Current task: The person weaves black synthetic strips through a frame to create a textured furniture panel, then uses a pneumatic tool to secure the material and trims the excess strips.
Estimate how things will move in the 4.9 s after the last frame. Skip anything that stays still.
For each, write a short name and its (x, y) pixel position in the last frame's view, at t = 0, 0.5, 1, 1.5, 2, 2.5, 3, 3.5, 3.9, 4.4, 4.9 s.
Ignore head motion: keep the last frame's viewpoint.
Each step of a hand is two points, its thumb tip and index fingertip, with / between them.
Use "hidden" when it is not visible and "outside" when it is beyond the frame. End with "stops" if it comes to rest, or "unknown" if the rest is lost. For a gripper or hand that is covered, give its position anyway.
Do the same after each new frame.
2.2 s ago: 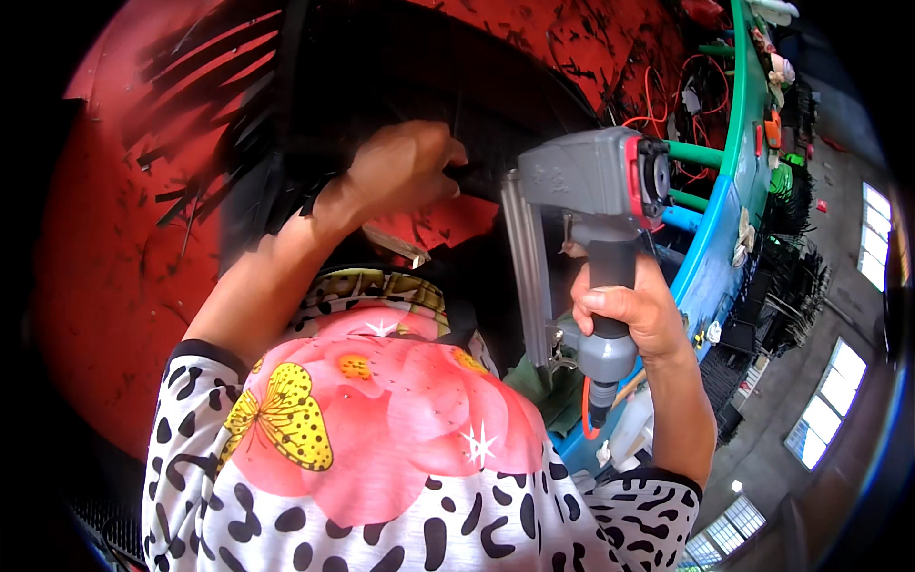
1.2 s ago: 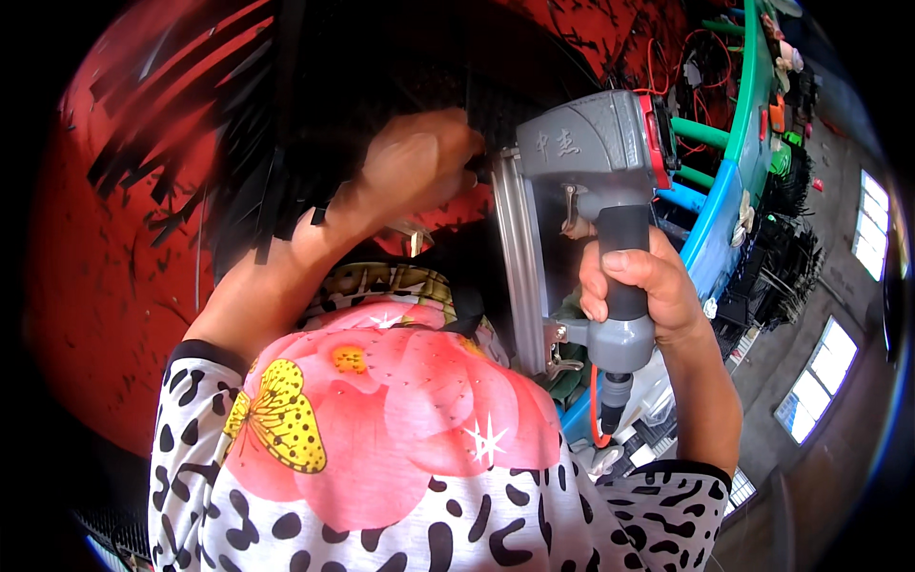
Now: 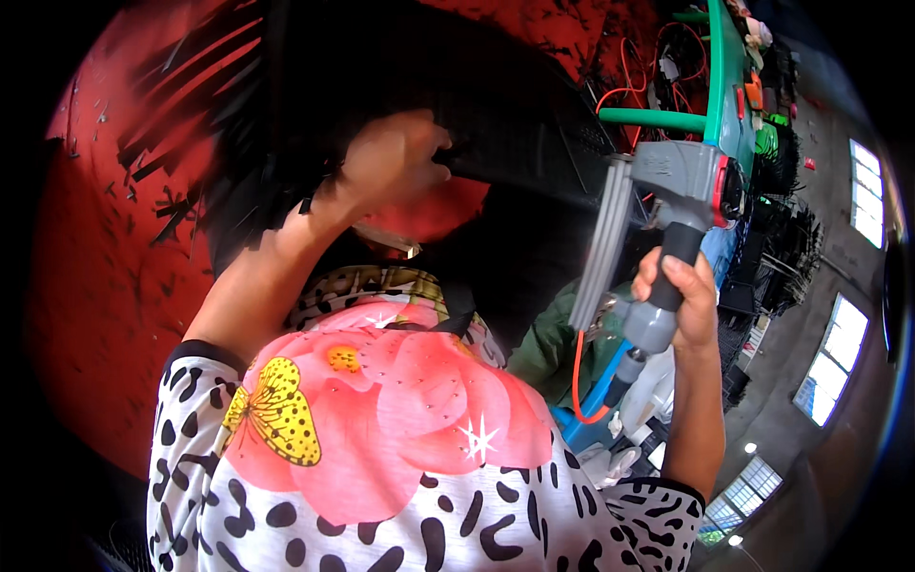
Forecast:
gray pneumatic staple gun: (669, 236) (721, 280) (728, 269) (726, 251) (728, 247) (730, 242) (722, 240) stops
black woven rattan furniture panel: (393, 86) (462, 91) (466, 92) (477, 91) (472, 90) (461, 82) (445, 94) (426, 108) (430, 103) (459, 101) (475, 99)
left hand: (439, 170)/(441, 138) (454, 181)/(463, 144) (453, 181)/(468, 151) (456, 172)/(468, 154) (459, 168)/(470, 151) (457, 170)/(470, 151) (447, 179)/(467, 154) (442, 184)/(456, 161) (448, 182)/(461, 161) (456, 176)/(473, 152) (463, 175)/(484, 145)
right hand: (668, 257)/(660, 249) (731, 271)/(731, 268) (729, 254)/(731, 251) (720, 245)/(737, 243) (723, 232)/(738, 237) (718, 241)/(740, 242) (706, 232)/(724, 222) (537, 200)/(544, 174) (516, 164)/(513, 141) (518, 157)/(514, 134) (518, 148)/(509, 126)

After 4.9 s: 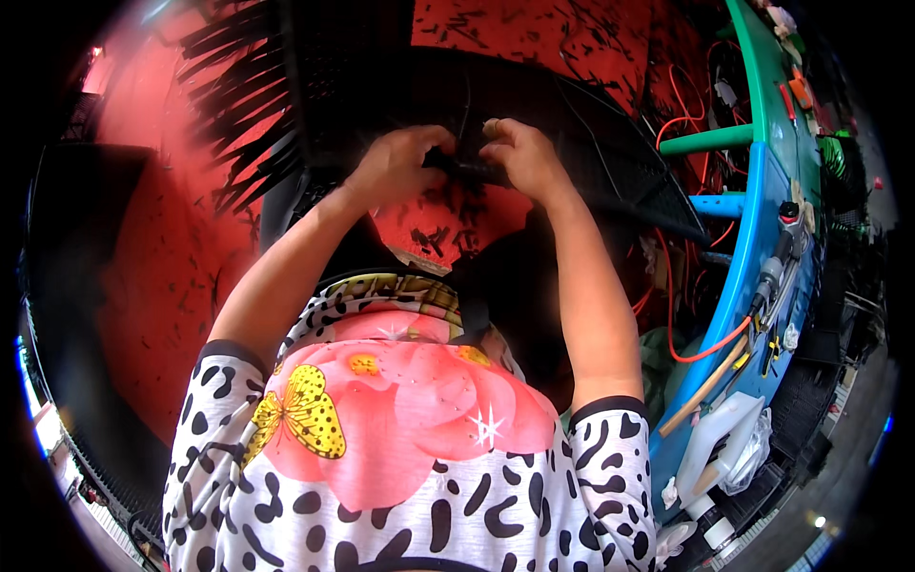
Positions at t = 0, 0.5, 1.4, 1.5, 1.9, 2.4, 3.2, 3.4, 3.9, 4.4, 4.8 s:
black woven rattan furniture panel: (436, 103) (427, 103) (410, 89) (409, 82) (412, 90) (420, 90) (417, 87) (430, 87) (397, 84) (372, 56) (395, 48)
left hand: (432, 169)/(448, 140) (430, 181)/(451, 148) (437, 168)/(460, 124) (438, 162)/(459, 118) (436, 169)/(458, 124) (439, 173)/(462, 126) (429, 169)/(454, 131) (421, 149)/(449, 129) (386, 99)/(414, 76) (391, 20)/outside outside
right hand: (490, 142)/(484, 126) (496, 128)/(496, 112) (440, 82)/(455, 78) (440, 80)/(458, 80) (461, 84)/(470, 85) (475, 79)/(472, 82) (499, 98)/(498, 74) (490, 165)/(498, 126) (488, 111)/(493, 80) (421, 42)/(432, 7) (431, 21)/outside

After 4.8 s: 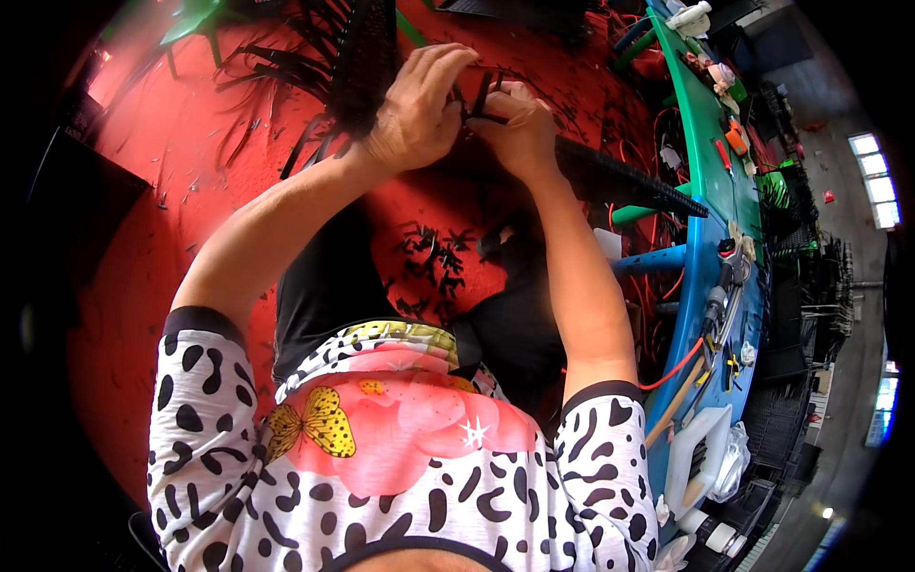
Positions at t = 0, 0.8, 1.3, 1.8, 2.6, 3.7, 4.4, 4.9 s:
black woven rattan furniture panel: (450, 140) (462, 136) (471, 136) (475, 137) (481, 124) (441, 110) (471, 113) (442, 125)
left hand: (452, 94)/(475, 50) (457, 118)/(464, 103) (464, 128)/(476, 105) (464, 129)/(480, 107) (484, 119)/(471, 103) (487, 134)/(463, 137) (461, 98)/(473, 84) (458, 95)/(464, 81)
right hand: (469, 123)/(474, 105) (496, 137)/(506, 102) (487, 132)/(506, 108) (490, 132)/(510, 116) (519, 132)/(541, 119) (512, 160)/(537, 147) (516, 119)/(536, 102) (479, 111)/(486, 82)

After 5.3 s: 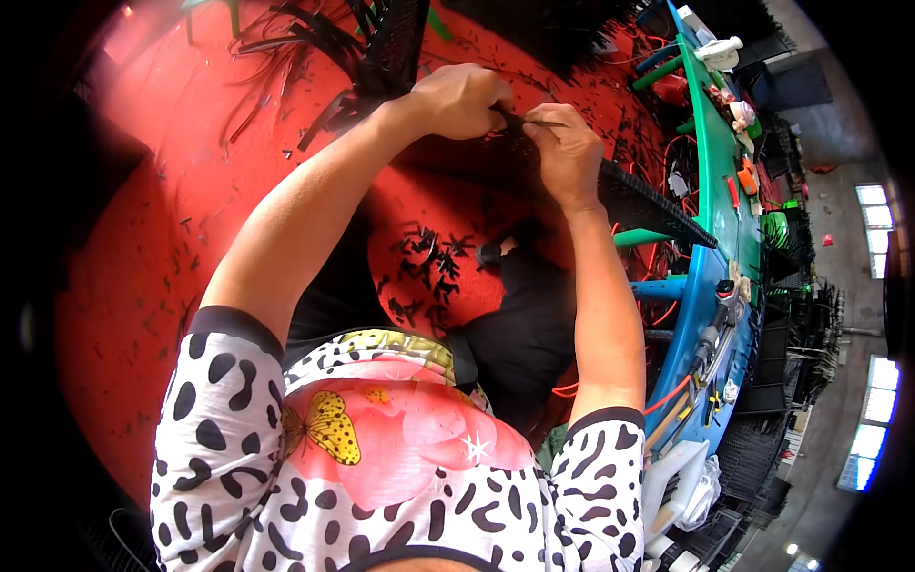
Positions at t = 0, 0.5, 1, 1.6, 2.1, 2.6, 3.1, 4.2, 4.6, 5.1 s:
black woven rattan furniture panel: (465, 147) (472, 152) (471, 176) (513, 163) (522, 159) (525, 159) (505, 151) (449, 74) (423, 70) (412, 71)
left hand: (495, 119)/(500, 102) (506, 122)/(510, 114) (506, 153)/(500, 148) (526, 137)/(535, 115) (530, 133)/(537, 108) (535, 127)/(537, 105) (525, 128)/(535, 99) (379, 83)/(351, 46) (385, 91)/(341, 55) (372, 95)/(336, 65)
right hand: (525, 123)/(527, 116) (527, 129)/(530, 123) (515, 157)/(522, 155) (540, 117)/(549, 120) (548, 108)/(558, 114) (561, 106)/(563, 110) (556, 132)/(571, 113) (547, 94)/(557, 82) (533, 99)/(544, 86) (536, 112)/(545, 97)

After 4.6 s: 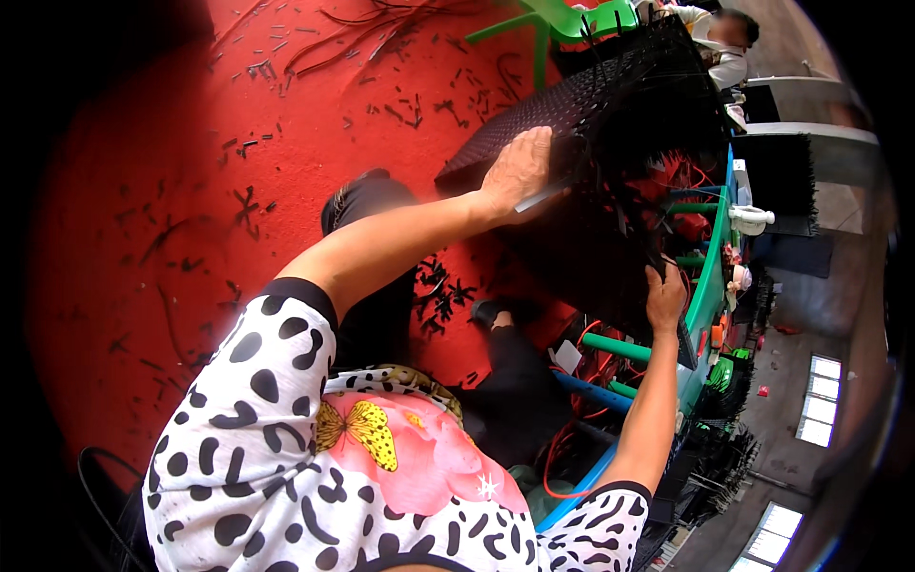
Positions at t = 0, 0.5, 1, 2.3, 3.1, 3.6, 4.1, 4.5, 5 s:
black woven rattan furniture panel: (593, 186) (586, 182) (572, 169) (586, 234) (555, 197) (502, 184) (537, 188) (529, 187) (520, 179)
left hand: (558, 185)/(545, 121) (551, 184)/(542, 133) (519, 191)/(511, 135) (627, 90)/(598, 35) (572, 166)/(560, 127) (547, 155)/(551, 131) (555, 163)/(559, 141) (552, 162)/(554, 140) (549, 153)/(544, 121)
right hand: (649, 261)/(658, 252) (646, 273)/(655, 263) (641, 266)/(651, 257) (696, 241)/(707, 210) (643, 181)/(659, 162) (534, 151)/(546, 128) (542, 158)/(563, 139) (542, 159)/(561, 140) (553, 147)/(572, 126)

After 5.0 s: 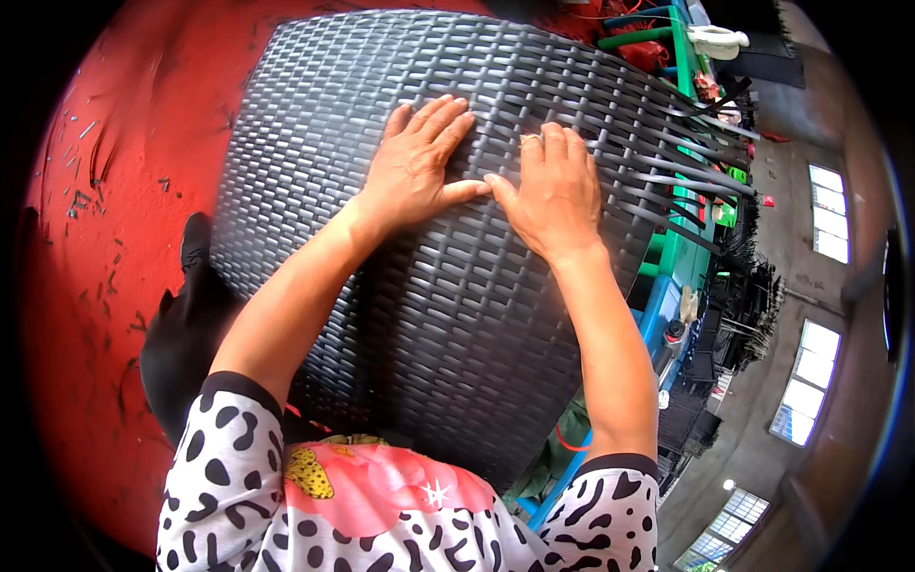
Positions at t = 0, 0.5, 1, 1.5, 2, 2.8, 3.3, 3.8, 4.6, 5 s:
black woven rattan furniture panel: (436, 250) (420, 232) (383, 211) (367, 222) (319, 216) (298, 178) (295, 172) stops
left hand: (482, 184)/(467, 111) (460, 182)/(451, 112) (377, 107)/(355, 56) (354, 119)/(340, 82) (289, 129)/(288, 98) (230, 93)/(225, 121) stops
right hand: (491, 175)/(531, 134) (445, 96)/(464, 59) (405, 133)/(435, 67) (356, 125)/(383, 64) (328, 135)/(333, 81) (282, 40)/(316, 5) (270, 35)/(310, 20) (237, 44)/(264, 29) (264, 42)/(286, 34) (282, 43)/(306, 30)

